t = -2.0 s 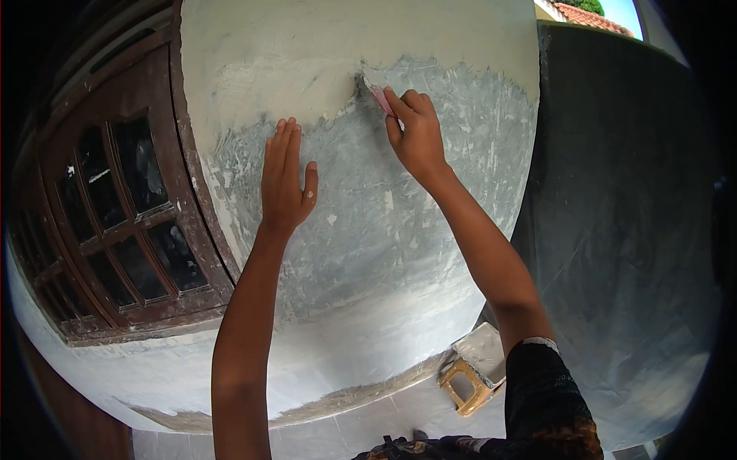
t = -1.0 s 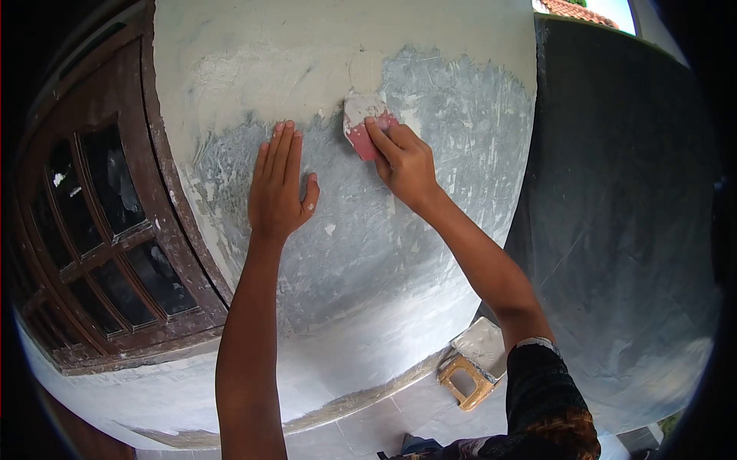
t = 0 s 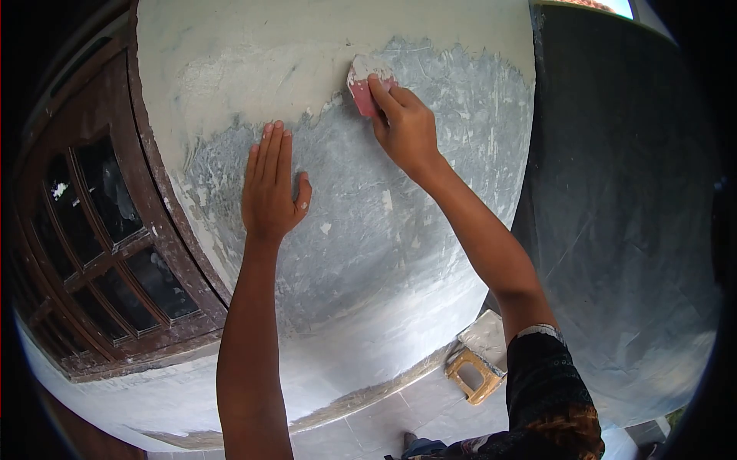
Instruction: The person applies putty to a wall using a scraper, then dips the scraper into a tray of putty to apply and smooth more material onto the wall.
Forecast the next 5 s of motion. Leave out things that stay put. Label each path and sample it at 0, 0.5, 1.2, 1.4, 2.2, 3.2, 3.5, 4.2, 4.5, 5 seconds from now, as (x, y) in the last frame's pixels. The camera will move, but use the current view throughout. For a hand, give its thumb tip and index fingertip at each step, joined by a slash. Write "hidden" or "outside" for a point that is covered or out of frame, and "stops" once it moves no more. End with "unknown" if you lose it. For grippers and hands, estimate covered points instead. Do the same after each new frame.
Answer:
pink plastic putty scraper: (367, 85) (372, 69) (353, 161) (378, 69) (339, 134) (355, 71) (330, 159) (367, 69) (350, 113) (365, 79)
right hand: (379, 120)/(369, 85) (380, 107)/(374, 74) (369, 172)/(360, 139) (384, 108)/(382, 75) (357, 157)/(344, 122) (368, 112)/(358, 78) (350, 170)/(338, 138) (376, 108)/(372, 78) (367, 142)/(358, 106) (374, 114)/(370, 81)

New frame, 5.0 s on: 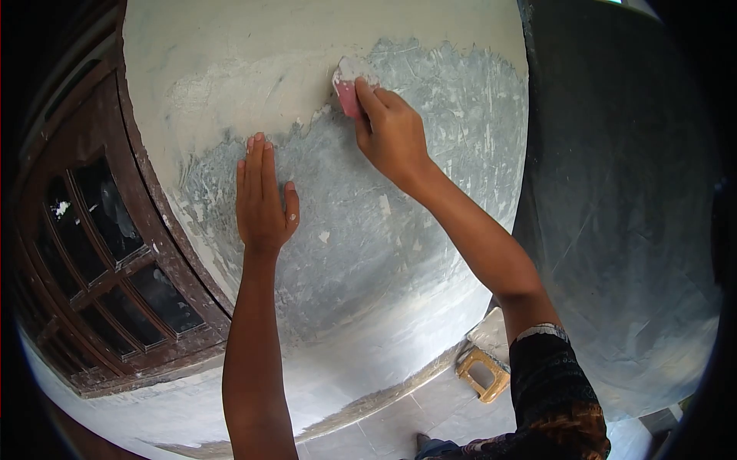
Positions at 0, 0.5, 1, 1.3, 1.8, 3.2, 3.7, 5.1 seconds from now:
pink plastic putty scraper: (351, 85) (358, 77) (357, 55) (317, 165) (328, 154) (334, 143) (334, 121) (339, 108)
right hand: (363, 119)/(356, 86) (370, 109)/(364, 78) (370, 95)/(363, 67) (341, 175)/(328, 143) (350, 171)/(336, 140) (356, 165)/(343, 130) (356, 146)/(344, 111) (357, 139)/(347, 104)

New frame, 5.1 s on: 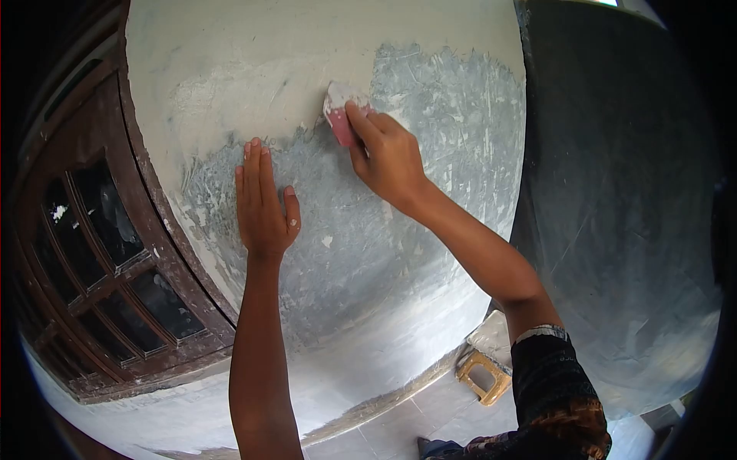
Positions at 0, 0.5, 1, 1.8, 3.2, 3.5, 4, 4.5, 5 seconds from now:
pink plastic putty scraper: (343, 113) (355, 82) (351, 70) (319, 130) (329, 163) (344, 103) (333, 118) (324, 139) (346, 150)
right hand: (361, 144)/(352, 109) (365, 116)/(361, 81) (361, 110)/(355, 78) (341, 152)/(328, 122) (348, 178)/(335, 145) (351, 134)/(343, 106) (345, 148)/(335, 118) (338, 163)/(327, 133) (358, 176)/(345, 144)

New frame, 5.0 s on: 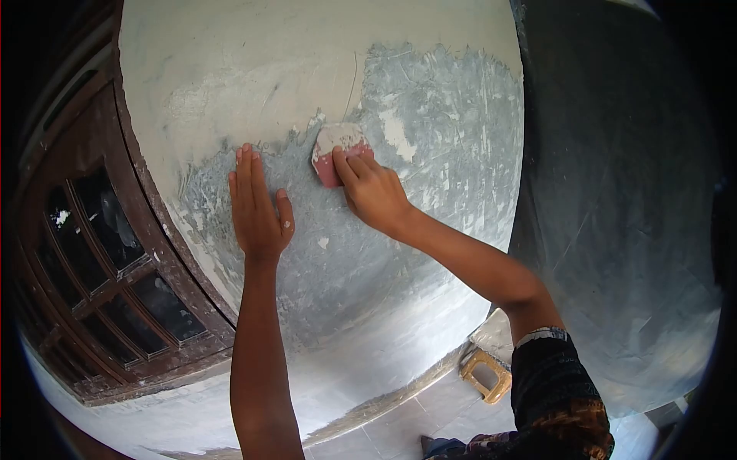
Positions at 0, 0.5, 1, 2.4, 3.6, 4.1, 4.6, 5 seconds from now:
pink plastic putty scraper: (339, 152) (345, 154) (341, 172) (364, 126) (335, 148) (334, 149) (336, 141) (324, 171)
right hand: (352, 177)/(338, 146) (361, 168)/(349, 138) (358, 188)/(343, 157) (376, 155)/(362, 125) (359, 163)/(343, 131) (357, 169)/(338, 137) (356, 162)/(345, 130) (346, 179)/(332, 148)

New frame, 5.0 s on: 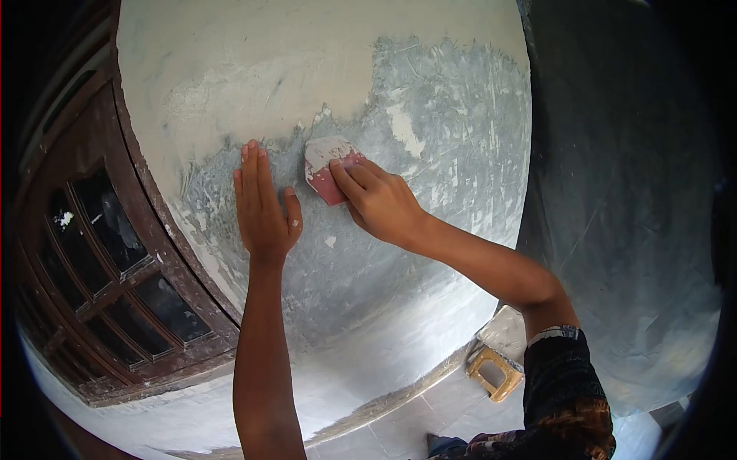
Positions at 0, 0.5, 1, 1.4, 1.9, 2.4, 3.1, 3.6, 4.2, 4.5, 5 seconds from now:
pink plastic putty scraper: (330, 168) (342, 151) (339, 142) (311, 161) (293, 147) (282, 142) (348, 59) (362, 57) (318, 110) (373, 208) (488, 255)
right hand: (354, 176)/(339, 145) (364, 170)/(350, 138) (359, 163)/(349, 130) (330, 176)/(319, 143) (308, 170)/(304, 140) (301, 159)/(294, 127) (352, 93)/(350, 68) (364, 100)/(364, 77) (338, 142)/(329, 114) (377, 222)/(371, 226) (500, 265)/(492, 262)

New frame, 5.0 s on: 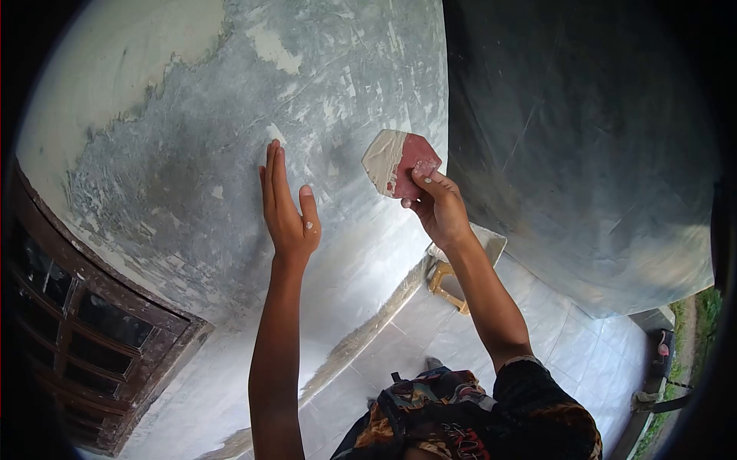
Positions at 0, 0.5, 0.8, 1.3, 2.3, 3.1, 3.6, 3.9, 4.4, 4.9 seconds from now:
pink plastic putty scraper: (400, 163) (470, 186) (475, 192) (467, 191) (448, 257) (459, 276) (465, 262) (443, 255) (435, 250) (445, 245)
left hand: (303, 185)/(281, 147) (427, 173)/(418, 148) (441, 177)/(436, 160) (441, 178)/(435, 168) (441, 236)/(432, 232) (435, 250)/(428, 246) (438, 253)/(429, 251) (437, 256)/(427, 254) unknown
right hand: (417, 172)/(406, 171) (477, 193)/(471, 192) (478, 199)/(474, 196) (471, 194)/(467, 193) (449, 262)/(448, 263) (458, 278)/(458, 280) (469, 262)/(468, 262) (450, 255)/(448, 256) (441, 253)/(442, 253) (449, 247)/(449, 245)

